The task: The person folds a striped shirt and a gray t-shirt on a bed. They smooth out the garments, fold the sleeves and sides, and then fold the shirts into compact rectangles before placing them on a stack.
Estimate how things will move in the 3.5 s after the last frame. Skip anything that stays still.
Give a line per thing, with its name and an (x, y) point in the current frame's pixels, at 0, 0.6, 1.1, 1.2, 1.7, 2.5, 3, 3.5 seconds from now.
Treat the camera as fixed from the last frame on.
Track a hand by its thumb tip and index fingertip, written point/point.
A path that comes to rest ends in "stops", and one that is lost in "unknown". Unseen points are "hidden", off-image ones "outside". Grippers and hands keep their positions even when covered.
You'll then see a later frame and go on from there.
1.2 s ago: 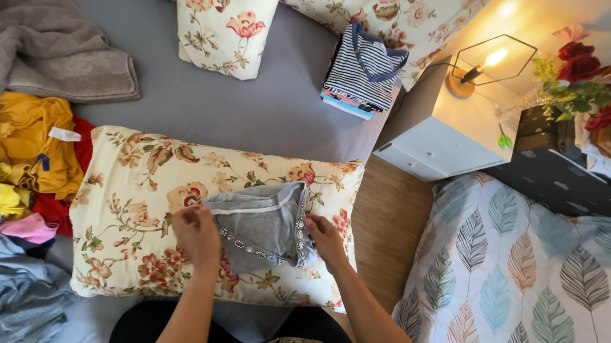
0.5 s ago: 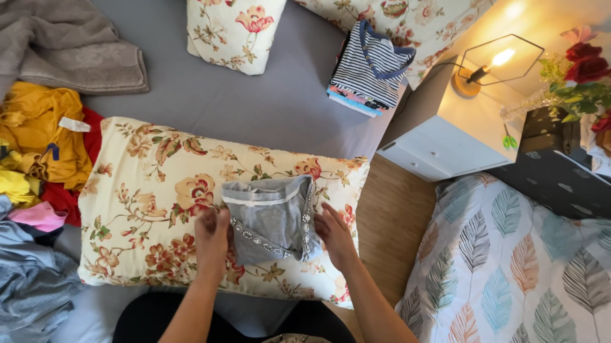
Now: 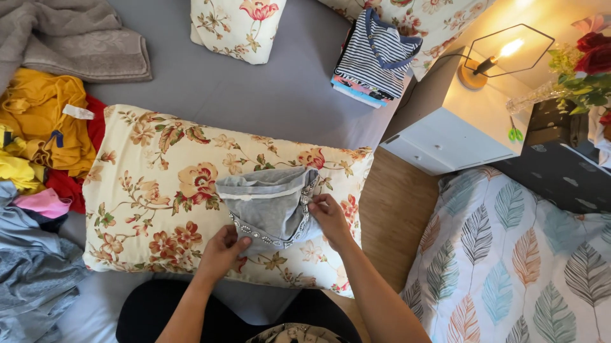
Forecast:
gray t-shirt with patterned trim: (269, 205) (273, 206) (272, 211) (272, 209) (270, 206) (281, 204) (281, 208) (345, 116)
left hand: (251, 240)/(243, 229) (256, 192)/(246, 196) (238, 194)/(240, 199) (237, 195)/(240, 200) (241, 201)/(238, 205) (260, 209)/(250, 217) (264, 238)/(244, 206) (317, 136)/(323, 100)
right hand: (313, 204)/(314, 199) (291, 190)/(307, 184) (295, 193)/(305, 183) (287, 197)/(307, 179) (296, 223)/(304, 215) (310, 201)/(326, 198) (308, 232)/(317, 209) (377, 136)/(372, 121)

